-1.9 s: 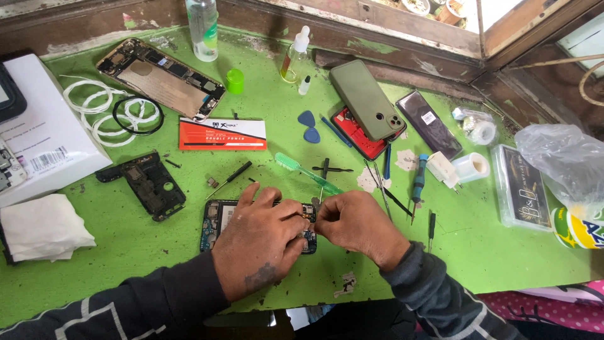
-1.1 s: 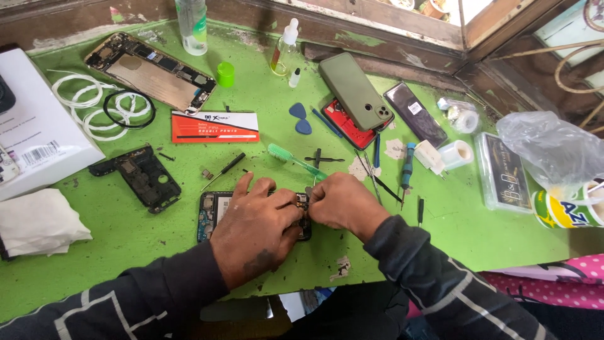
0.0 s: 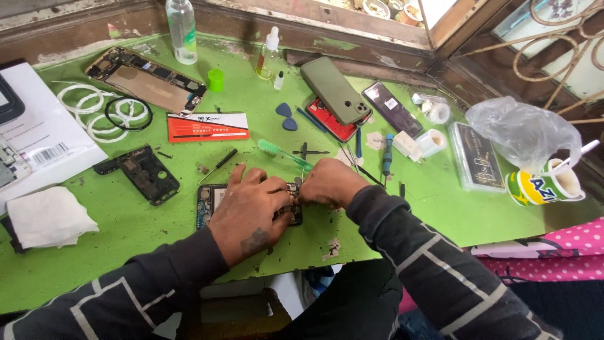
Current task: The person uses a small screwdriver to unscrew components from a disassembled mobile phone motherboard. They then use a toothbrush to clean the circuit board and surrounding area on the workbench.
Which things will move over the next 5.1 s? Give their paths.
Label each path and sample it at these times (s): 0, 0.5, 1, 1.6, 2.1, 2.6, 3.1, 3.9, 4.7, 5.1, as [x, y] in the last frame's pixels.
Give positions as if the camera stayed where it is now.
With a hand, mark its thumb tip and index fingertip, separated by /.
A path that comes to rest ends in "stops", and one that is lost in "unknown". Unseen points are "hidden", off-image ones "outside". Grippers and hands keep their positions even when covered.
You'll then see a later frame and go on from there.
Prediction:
right hand: [330, 200]/[325, 197] [308, 197]/[311, 199] [309, 197]/[310, 201] [305, 201]/[312, 207] [310, 196]/[315, 204] [312, 199]/[311, 207] [305, 202]/[309, 206] [306, 200]/[312, 199] [310, 185]/[314, 199] [322, 186]/[322, 199]

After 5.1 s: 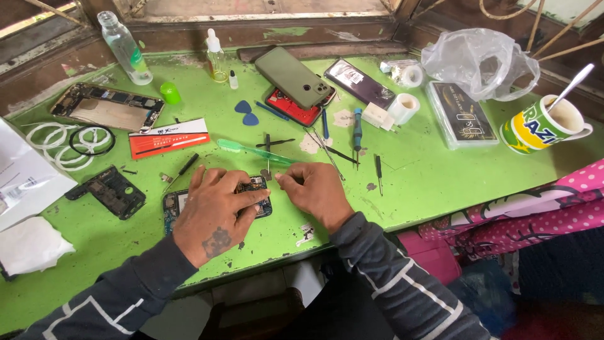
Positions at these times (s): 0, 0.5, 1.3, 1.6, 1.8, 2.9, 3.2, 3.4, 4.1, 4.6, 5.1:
left hand: [254, 208]/[263, 200] [257, 206]/[267, 200] [254, 199]/[263, 195] [256, 200]/[263, 197] [257, 197]/[261, 196] [255, 219]/[258, 192] [256, 218]/[255, 188] [256, 221]/[258, 187] [259, 218]/[257, 195] stops
right hand: [282, 174]/[286, 188] [288, 181]/[282, 183] [284, 186]/[278, 181] [277, 192]/[273, 189] [277, 191]/[274, 190] [273, 192]/[274, 195] [272, 194]/[267, 197] [271, 194]/[265, 195] [274, 194]/[274, 197] [278, 192]/[276, 195] [279, 192]/[277, 195]

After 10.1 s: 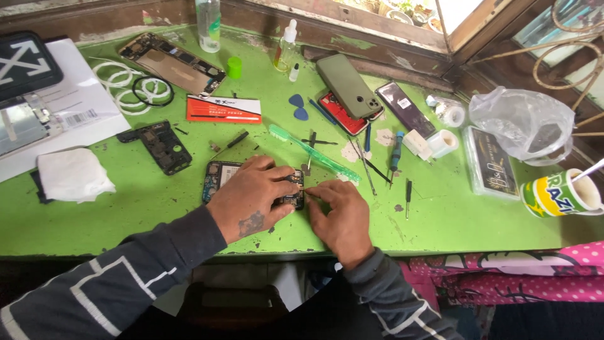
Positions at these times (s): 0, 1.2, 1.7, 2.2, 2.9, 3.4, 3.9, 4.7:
small black-handled screwdriver: [311, 147] [318, 140] [346, 139] [333, 200] [316, 190] [314, 190] [343, 183] [324, 185]
left hand: [293, 207]/[293, 193] [290, 207]/[296, 188] [290, 208]/[291, 193] [293, 201]/[301, 176] [293, 198]/[289, 194] [286, 194]/[284, 194] [290, 201]/[293, 192] [290, 203]/[293, 192]
right hand: [310, 199]/[305, 191] [321, 143]/[315, 140] [342, 149]/[342, 143] [333, 204]/[329, 197] [313, 188]/[307, 182] [315, 186]/[310, 182] [350, 179]/[349, 171] [327, 181]/[327, 177]

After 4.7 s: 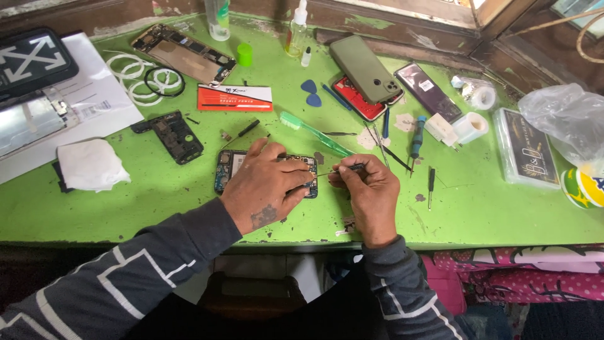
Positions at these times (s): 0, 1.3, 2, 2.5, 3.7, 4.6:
small black-handled screwdriver: [339, 171] [338, 172] [349, 171] [352, 170] [337, 168] hidden
left hand: [304, 190]/[308, 180] [313, 184]/[313, 174] [312, 180]/[313, 177] [313, 179]/[314, 174] [305, 185]/[306, 179] [303, 182]/[301, 181]
right hand: [342, 168]/[343, 164] [341, 171]/[342, 166] [353, 167]/[354, 160] [354, 167]/[356, 157] [339, 172]/[331, 157] [320, 181]/[316, 176]

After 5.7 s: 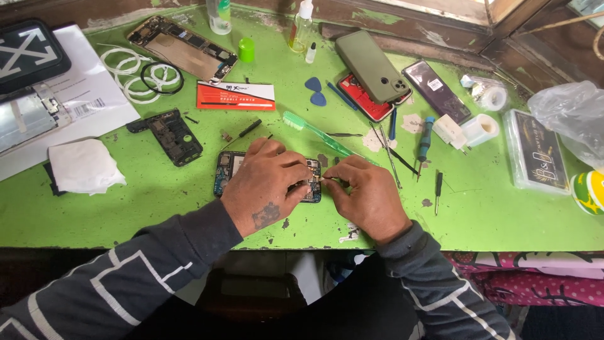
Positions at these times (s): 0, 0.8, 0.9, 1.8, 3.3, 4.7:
tiny gold phone component: [317, 178] [317, 179] [317, 178] [316, 179] [339, 169] hidden
left hand: [309, 185]/[308, 179] [309, 184]/[309, 179] [310, 183]/[312, 181] [309, 186]/[310, 179] [335, 175]/[330, 173] [291, 169]/[289, 168]
right hand: [329, 179]/[326, 177] [327, 180]/[323, 175] [327, 179]/[323, 174] [326, 179]/[322, 175] [343, 171]/[342, 169] [335, 152]/[340, 142]

